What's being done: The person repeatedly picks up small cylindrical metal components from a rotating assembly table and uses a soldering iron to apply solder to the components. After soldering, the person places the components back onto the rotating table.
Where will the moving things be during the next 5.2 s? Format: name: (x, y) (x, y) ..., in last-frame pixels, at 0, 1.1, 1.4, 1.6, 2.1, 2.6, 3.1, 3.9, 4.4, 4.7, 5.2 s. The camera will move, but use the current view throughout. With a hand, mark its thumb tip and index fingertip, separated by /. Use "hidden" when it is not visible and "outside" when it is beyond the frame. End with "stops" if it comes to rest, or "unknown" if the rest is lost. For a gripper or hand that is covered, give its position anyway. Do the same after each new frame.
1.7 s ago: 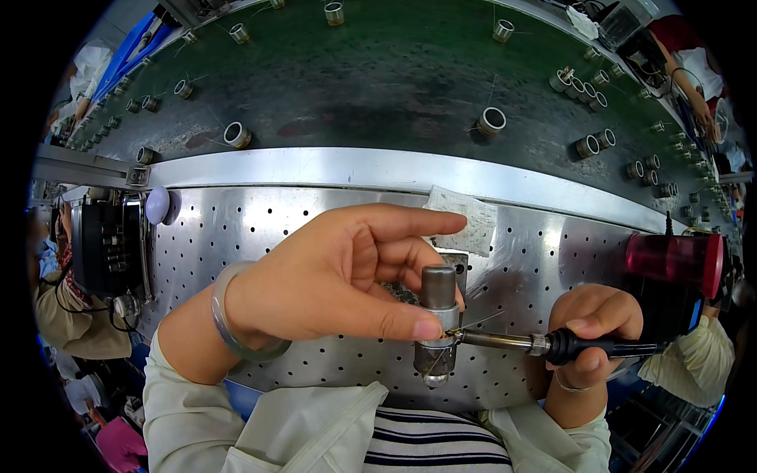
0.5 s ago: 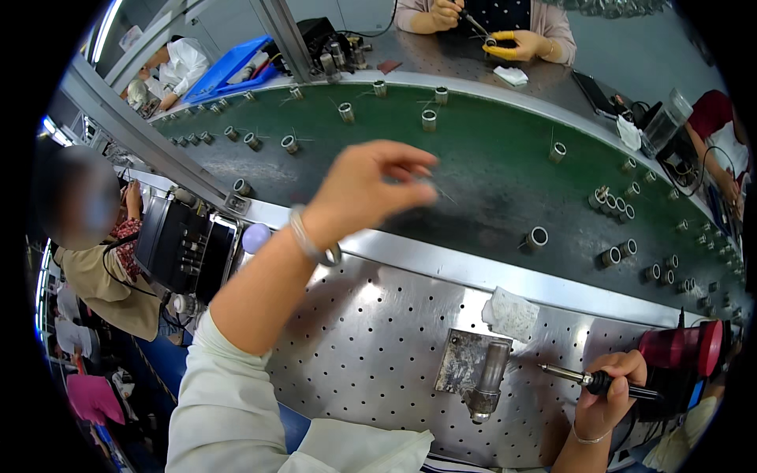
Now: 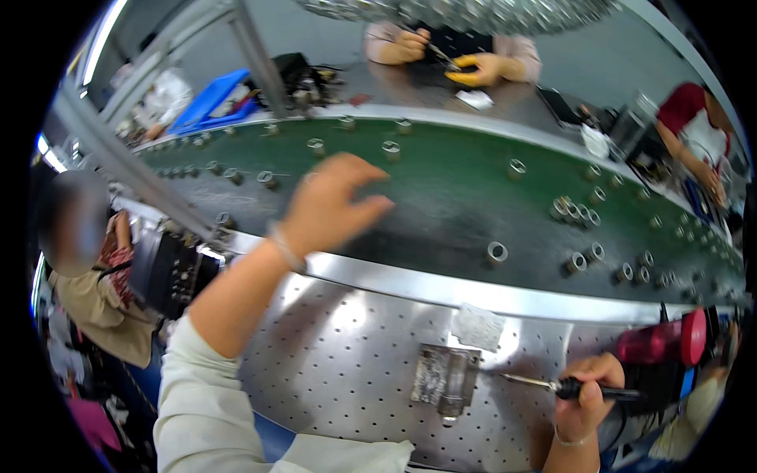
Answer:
black-handled soldering iron: (565, 388) (561, 388) (557, 384) (550, 387) (547, 383) (563, 399) (580, 403) (554, 391) (544, 401) (542, 396) (544, 403)
small metal cylinder with wire leads: (576, 263) (576, 263) (576, 263) (576, 263) (576, 263) (576, 263) (576, 263) (465, 354) (458, 383) (460, 382) (465, 380)
left hand: (381, 207)/(381, 176) (261, 173)/(251, 170) (238, 175)/(236, 173) (235, 176)/(235, 171) (287, 155)/(292, 131) (475, 259)/(461, 229) (539, 268)/(541, 233) (447, 359)/(476, 335) (452, 385)/(475, 333) (449, 387)/(474, 338) (456, 388)/(474, 370)
right hand: (592, 387)/(583, 380) (583, 387)/(579, 382) (580, 386)/(578, 380) (573, 385)/(573, 383) (565, 377)/(562, 374) (585, 396)/(577, 385) (598, 402)/(597, 392) (578, 389)/(571, 381) (563, 400)/(563, 388) (558, 400)/(561, 386) (561, 405)/(562, 388)

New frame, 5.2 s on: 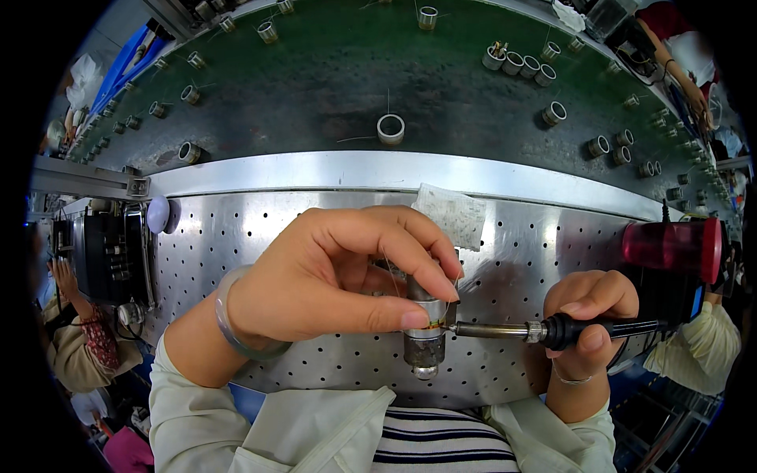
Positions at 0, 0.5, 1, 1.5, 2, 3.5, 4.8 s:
small metal cylinder with wire leads: (429, 313) (433, 319) (440, 312) (441, 311) (442, 312) (447, 310) (452, 310)
left hand: (420, 320)/(445, 290) (417, 332)/(432, 310) (417, 343)/(416, 319) (412, 340)/(432, 315) (434, 310)/(471, 232) (436, 317)/(468, 223) (446, 325)/(469, 227)
right hand: (583, 338)/(579, 308) (577, 347)/(576, 306) (581, 347)/(582, 304) (576, 352)/(579, 305) (563, 357)/(578, 317) (586, 347)/(588, 300) (583, 355)/(587, 309)

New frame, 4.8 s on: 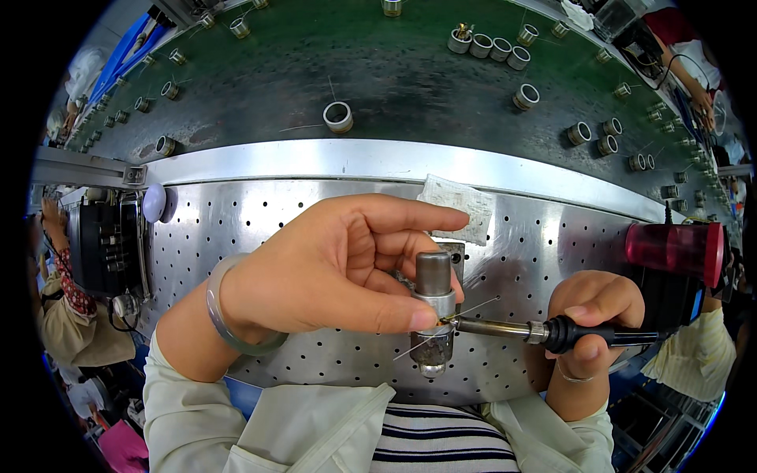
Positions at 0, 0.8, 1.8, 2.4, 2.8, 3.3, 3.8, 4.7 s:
black-handled soldering iron: (557, 333) (595, 300) (602, 294) (591, 293) (594, 304) (613, 303) (590, 303) (575, 322)
small metal cylinder with wire leads: (436, 307) (207, 66) (183, 82) stops
small metal cylinder with wire leads: (525, 96) (525, 96) (525, 96) (525, 96) (525, 96) (513, 150) (471, 309) (489, 300)
bunch of four metal cylinders: (490, 47) (490, 47) (489, 40) (267, 58) (264, 54) (258, 48) stops
left hand: (429, 324)/(458, 220) (241, 76)/(234, 58) (493, 70)/(495, 54) (289, 66)/(289, 47) (350, 39)/outside (489, 163)/(486, 138) (437, 319)/(465, 262) (453, 327)/(458, 304)
right hand: (574, 359)/(581, 311) (632, 298)/(611, 284) (637, 289)/(615, 283) (627, 289)/(605, 280) (622, 300)/(609, 289) (637, 300)/(624, 289) (621, 302)/(607, 288) (601, 331)/(596, 298)

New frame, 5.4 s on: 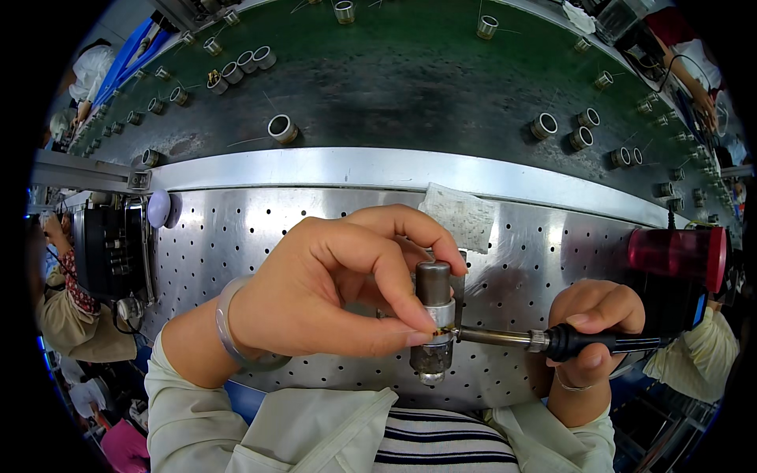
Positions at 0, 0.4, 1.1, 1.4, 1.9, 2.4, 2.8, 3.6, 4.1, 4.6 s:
black-handled soldering iron: (558, 342) (559, 340) (567, 338) (568, 340) (571, 340) (592, 331) (579, 332) (589, 335) (584, 337) (605, 321)
small metal cylinder with wire leads: (438, 318) (443, 316) (455, 314) (457, 316) (465, 316) (471, 315) (477, 313) (485, 312) (491, 312) (499, 313)
left hand: (417, 345)/(414, 330) (424, 322)/(469, 250) (431, 314)/(465, 230) (436, 329)/(470, 225) (443, 330)/(472, 223) (448, 326)/(477, 218) (449, 322)/(479, 215) (458, 322)/(485, 216) (467, 336)/(492, 213) (463, 324)/(496, 212)
right hand: (577, 363)/(583, 319) (569, 362)/(582, 318) (578, 357)/(590, 315) (576, 359)/(592, 316) (579, 360)/(593, 318) (609, 342)/(610, 307) (596, 351)/(601, 309) (607, 353)/(609, 312) (591, 355)/(603, 317) (635, 327)/(623, 298)

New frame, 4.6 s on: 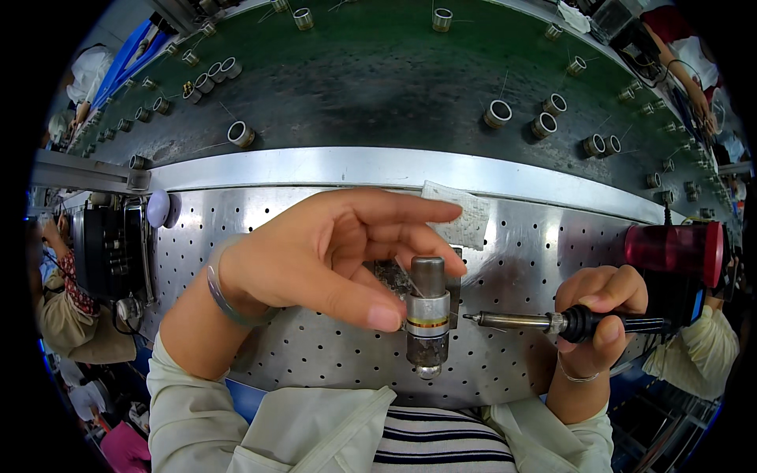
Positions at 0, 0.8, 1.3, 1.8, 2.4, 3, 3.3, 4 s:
black-handled soldering iron: (574, 323) (562, 327) (560, 331) (565, 332) (563, 327) (565, 328) (568, 325) (598, 295)
small metal cylinder with wire leads: (428, 311) (438, 310) (443, 308) (446, 307) (449, 305) (452, 304) (453, 303) (414, 166)
left hand: (408, 321)/(455, 208) (425, 317)/(459, 216) (434, 321)/(459, 215) (437, 323)/(459, 215) (442, 319)/(460, 216) (447, 316)/(463, 218) (449, 316)/(466, 218) (402, 173)/(417, 119)
right hand: (606, 331)/(595, 298) (584, 343)/(585, 305) (578, 356)/(583, 308) (581, 355)/(586, 310) (582, 348)/(587, 305) (579, 345)/(587, 306) (589, 345)/(591, 303) (632, 290)/(612, 282)

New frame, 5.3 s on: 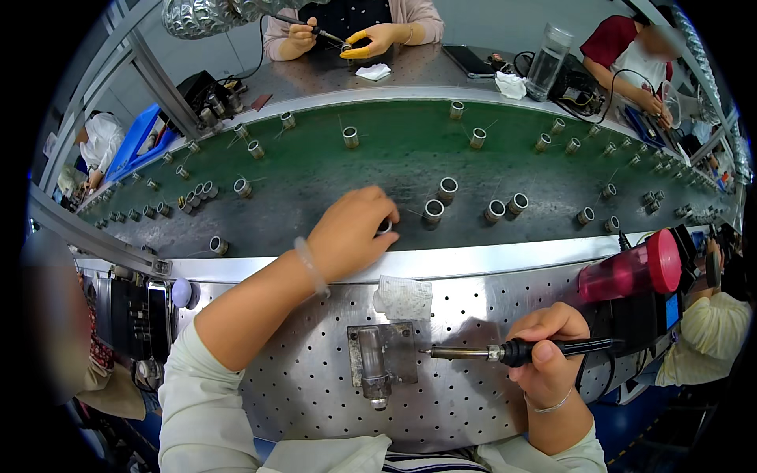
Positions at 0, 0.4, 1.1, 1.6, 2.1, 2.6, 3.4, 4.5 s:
black-handled soldering iron: (512, 352) (509, 344) (508, 348) (491, 364) (489, 365) (496, 367) (503, 365) (516, 356)
small metal cylinder with wire leads: (433, 212) (431, 208) (377, 355) (380, 354) (386, 352) (392, 351) (392, 344) (416, 351)
left hand: (398, 252)/(390, 219) (438, 220)/(426, 196) (378, 362)/(394, 327) (377, 367)/(394, 317) (383, 372)/(378, 353) (388, 375)/(381, 361) (387, 358)/(406, 317) (403, 360)/(427, 290)
right hand: (538, 345)/(531, 335) (533, 337)/(529, 331) (534, 340)/(526, 333) (508, 362)/(510, 343) (507, 370)/(509, 345) (507, 379)/(513, 349) (511, 378)/(520, 345) (538, 362)/(534, 336)

